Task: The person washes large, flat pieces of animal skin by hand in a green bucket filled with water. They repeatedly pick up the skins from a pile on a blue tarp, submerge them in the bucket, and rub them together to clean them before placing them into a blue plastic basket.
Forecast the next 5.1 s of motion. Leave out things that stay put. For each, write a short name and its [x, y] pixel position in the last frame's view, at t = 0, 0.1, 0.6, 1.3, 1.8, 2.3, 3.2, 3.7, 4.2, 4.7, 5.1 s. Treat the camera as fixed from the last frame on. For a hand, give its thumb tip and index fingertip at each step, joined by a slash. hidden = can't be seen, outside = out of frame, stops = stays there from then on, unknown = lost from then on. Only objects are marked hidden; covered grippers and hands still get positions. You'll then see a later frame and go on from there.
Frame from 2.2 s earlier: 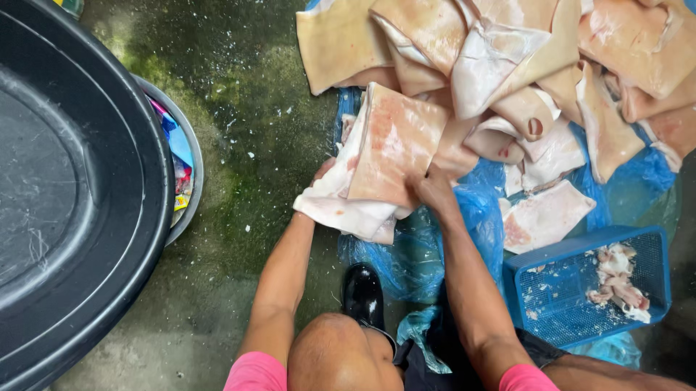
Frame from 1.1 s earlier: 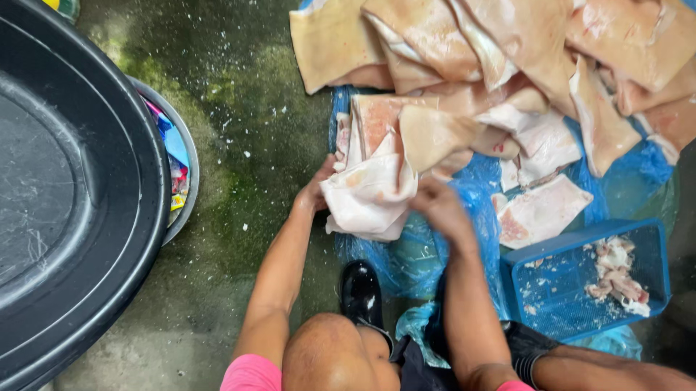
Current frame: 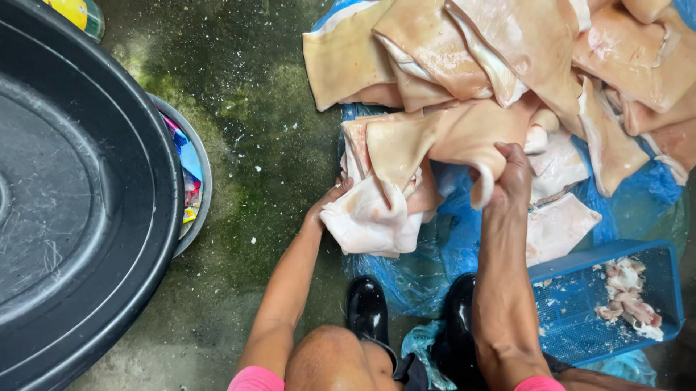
stack of folded pig skins: [364, 190] [362, 189] [355, 208] [344, 236] [336, 241] [332, 248] [406, 376] outside outside outside outside
large pig skin stamped 120: [451, 139] [471, 145] [447, 158] [377, 181] [370, 184] [366, 190] [484, 242] outside outside outside outside
left hand: [348, 181]/[361, 179] [347, 184]/[355, 176] [335, 170]/[361, 173] [336, 181]/[354, 183] [326, 185]/[344, 187] [327, 195]/[342, 190] [483, 262]/[449, 220] outside outside outside outside
right hand: [500, 143]/[492, 139] [514, 149]/[506, 143] [503, 214]/[482, 185] [407, 162]/[397, 173] [397, 165]/[382, 178] [398, 174]/[377, 180] [632, 264]/[515, 227] outside outside outside outside

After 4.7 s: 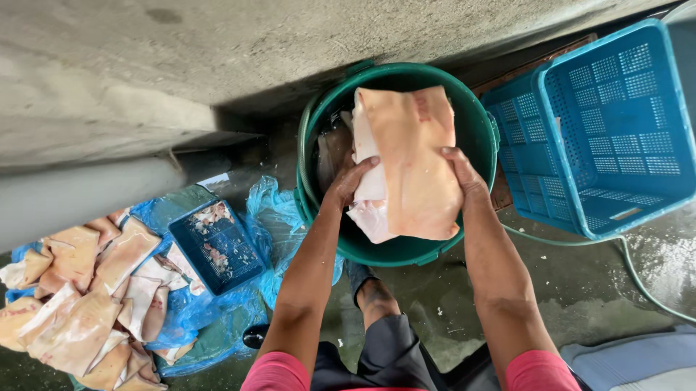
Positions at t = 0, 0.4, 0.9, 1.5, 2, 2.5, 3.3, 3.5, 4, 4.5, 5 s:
stack of folded pig skins: [373, 219] [366, 205] [376, 206] [298, 268] hidden hidden hidden hidden hidden hidden hidden
large pig skin stamped 120: [411, 163] [396, 162] [387, 151] [362, 207] [362, 207] hidden hidden hidden hidden hidden hidden
pinkish pig skin stamped 2205150: [147, 299] [147, 299] [147, 299] [147, 299] [147, 299] [147, 299] [155, 320] [131, 348] [149, 296] [199, 283] [204, 276]
small white fatty pig skin: [183, 266] [183, 266] [183, 266] [183, 266] [183, 266] [183, 266] [195, 285] [155, 301] [209, 288] hidden hidden
left hand: [378, 161]/[360, 144] [380, 165]/[336, 137] [383, 171]/[360, 129] [207, 268]/[141, 257] [135, 379]/[81, 385] [159, 334]/[133, 334] [124, 338]/[112, 336] [88, 373]/[77, 370] [106, 361]/[97, 350] [192, 307]/[185, 307] [201, 301]/[196, 301]
right hand: [443, 151]/[429, 147] [411, 162]/[421, 146] [392, 148]/[423, 123] [207, 255]/[227, 208] [142, 347]/[134, 315] [179, 292]/[169, 268] [187, 284]/[185, 277] [157, 312]/[153, 304] [195, 276]/[195, 273] [176, 271]/[176, 268] [178, 265]/[180, 263]

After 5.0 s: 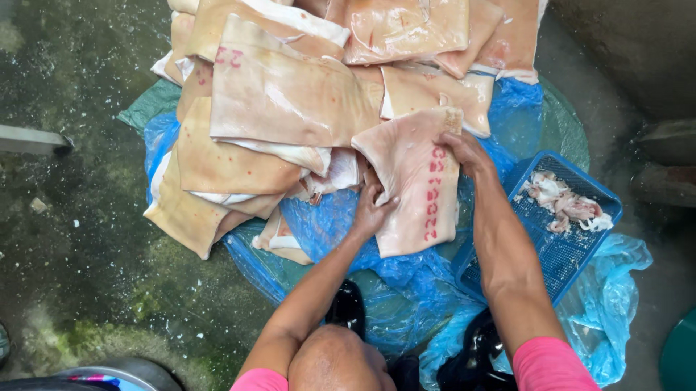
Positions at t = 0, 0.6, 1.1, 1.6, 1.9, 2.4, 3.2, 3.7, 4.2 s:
pinkish pig skin stamped 2205150: [413, 179] [398, 219] [395, 226] [398, 228] [395, 234] [374, 244] [409, 200] [411, 196] [408, 193]
small white fatty pig skin: hidden [401, 149] [391, 155] [388, 156] [400, 164] [410, 174] hidden hidden hidden
left hand: [396, 200]/[387, 190] [376, 238]/[359, 210] [374, 246]/[371, 215] [380, 232]/[377, 207] [371, 236]/[373, 205] [361, 245]/[363, 209] [383, 196]/[380, 178] [387, 207]/[376, 175] [387, 200]/[372, 167]
right hand: [440, 141]/[437, 141] [435, 157]/[430, 156] [393, 142]/[424, 152] [401, 158]/[412, 141] [421, 173]/[419, 170] [420, 187]/[413, 182] [424, 196]/[413, 190] [477, 116]/[489, 116] [481, 97]/[480, 98]

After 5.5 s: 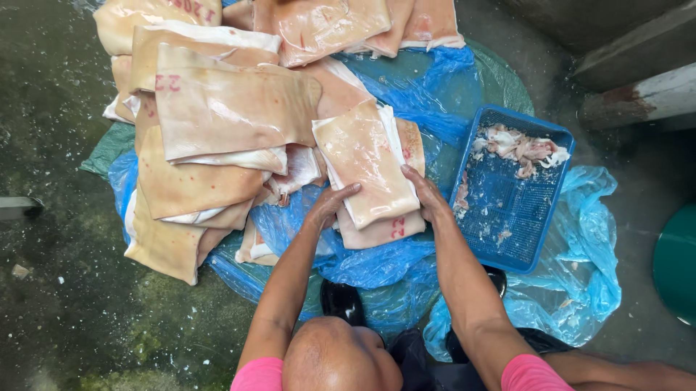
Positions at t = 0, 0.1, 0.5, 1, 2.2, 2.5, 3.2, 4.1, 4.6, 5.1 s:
pinkish pig skin stamped 2205150: [391, 220] [390, 222] [394, 225] [449, 224] outside outside outside outside outside outside
tan rectangular pig skin: [367, 163] [365, 162] [363, 162] [450, 29] hidden hidden outside outside outside outside
left hand: [360, 187]/[361, 182] [359, 189]/[359, 182] [360, 199]/[355, 176] [413, 151]/[394, 112] outside outside outside outside outside outside
right hand: [403, 167]/[395, 170] [402, 170]/[392, 174] [404, 179]/[397, 166] [506, 134]/[470, 111] outside outside outside outside outside outside

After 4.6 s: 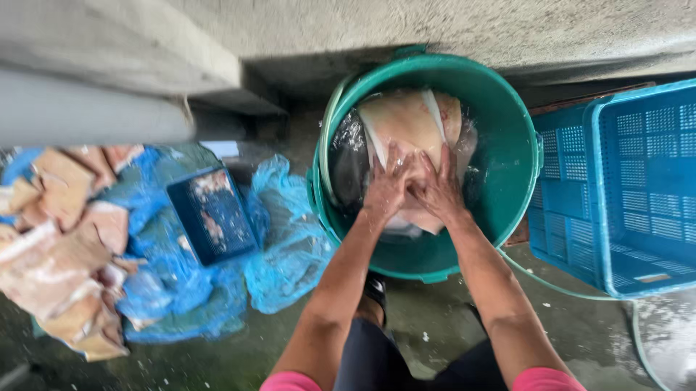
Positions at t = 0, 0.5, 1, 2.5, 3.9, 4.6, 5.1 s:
pinkish pig skin stamped 2205150: [422, 212] [414, 208] [403, 206] [408, 210] [448, 295] [428, 283] [428, 283]
tan rectangular pig skin: [405, 133] [404, 135] [403, 137] [400, 131] [383, 153] [383, 161] [389, 151]
left hand: [408, 180]/[412, 153] [404, 185]/[411, 156] [406, 181]/[412, 152] [404, 175]/[408, 147] [403, 172]/[361, 148] [376, 163]/[359, 163] [405, 171]/[380, 147]
right hand: [408, 186]/[423, 153] [408, 188]/[425, 155] [411, 184]/[426, 151] [408, 178]/[422, 147] [399, 165]/[416, 158] [386, 174]/[387, 151] [406, 151]/[418, 125]

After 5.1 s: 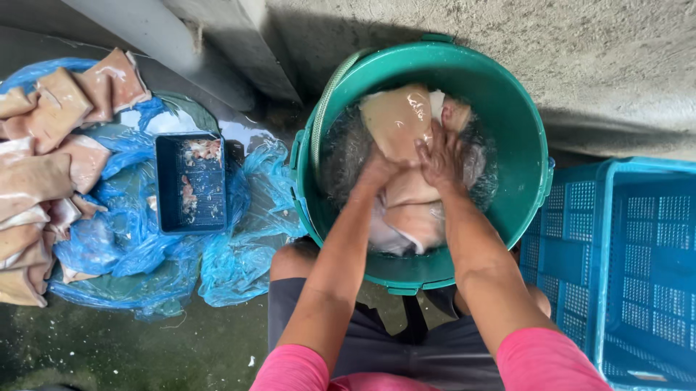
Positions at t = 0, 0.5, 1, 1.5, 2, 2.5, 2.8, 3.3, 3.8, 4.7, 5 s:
tan rectangular pig skin: [402, 139] [401, 140] [400, 141] [404, 145] [397, 141] [424, 134] [432, 153] [409, 169] [405, 171] [407, 160] [400, 164]
left hand: [413, 162]/[394, 132] [376, 142]/[381, 142] [365, 139]/[365, 143] [396, 148]/[385, 146] [392, 128]/[383, 110] [398, 138]/[412, 113] [407, 163]/[402, 147] [394, 151]/[379, 144] [392, 131]/[390, 128] [392, 139]/[387, 127] [377, 143]/[372, 130]
right hand: [419, 144]/[436, 122] [382, 175]/[382, 149] [403, 151]/[399, 126] [406, 141]/[416, 117] [396, 186]/[401, 130] [446, 145]/[455, 109] [461, 110]/[462, 102] [418, 122]/[447, 102] [397, 141]/[413, 110] [401, 142]/[418, 106] [388, 169]/[395, 129]

